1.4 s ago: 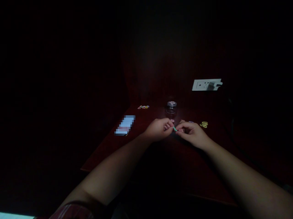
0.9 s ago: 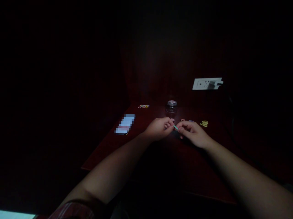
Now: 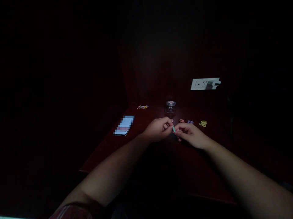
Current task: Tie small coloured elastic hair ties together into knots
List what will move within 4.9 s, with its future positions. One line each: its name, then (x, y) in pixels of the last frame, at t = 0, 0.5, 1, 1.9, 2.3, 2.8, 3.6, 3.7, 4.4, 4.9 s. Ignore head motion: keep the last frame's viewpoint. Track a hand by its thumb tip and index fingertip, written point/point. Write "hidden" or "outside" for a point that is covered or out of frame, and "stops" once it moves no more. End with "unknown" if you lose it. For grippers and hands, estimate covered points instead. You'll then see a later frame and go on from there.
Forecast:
right hand: (174, 132)/(175, 134) (176, 127)/(176, 130) (175, 128)/(176, 131) (177, 127)/(176, 130) stops

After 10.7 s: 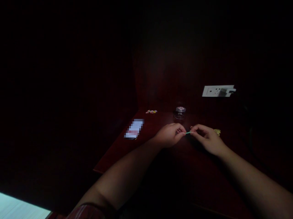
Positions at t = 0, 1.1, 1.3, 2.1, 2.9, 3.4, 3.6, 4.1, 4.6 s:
left hand: (185, 134)/(185, 133) (184, 133)/(185, 133) (184, 133)/(185, 133) (186, 135)/(185, 133) (187, 135)/(186, 134) (186, 137)/(186, 136) (188, 142)/(188, 135) (187, 136)/(186, 136) (185, 134)/(185, 134)
right hand: (190, 132)/(191, 134) (188, 135)/(188, 136) (187, 136)/(187, 136) (188, 136)/(189, 139) stops

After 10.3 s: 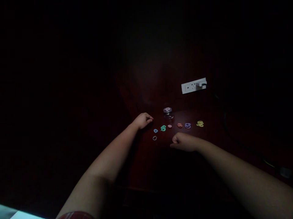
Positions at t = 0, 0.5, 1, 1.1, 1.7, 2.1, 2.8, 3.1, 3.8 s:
pink hair tie: hidden hidden hidden hidden (159, 126) (174, 144) (176, 141) (175, 142) (173, 143)
left hand: (152, 121)/(153, 120) (136, 122)/(135, 121) (144, 120)/(142, 118) (144, 120)/(142, 119) (159, 126)/(158, 125) (175, 144)/(173, 143) (177, 148)/(174, 140) (177, 145)/(175, 141) (173, 143)/(174, 144)
right hand: (171, 147)/(179, 147) (171, 148)/(182, 150) (174, 148)/(183, 150) (173, 147)/(183, 150) (169, 146)/(179, 147) (173, 147)/(175, 145) (176, 142)/(180, 143) (175, 142)/(179, 144) (173, 145)/(176, 143)

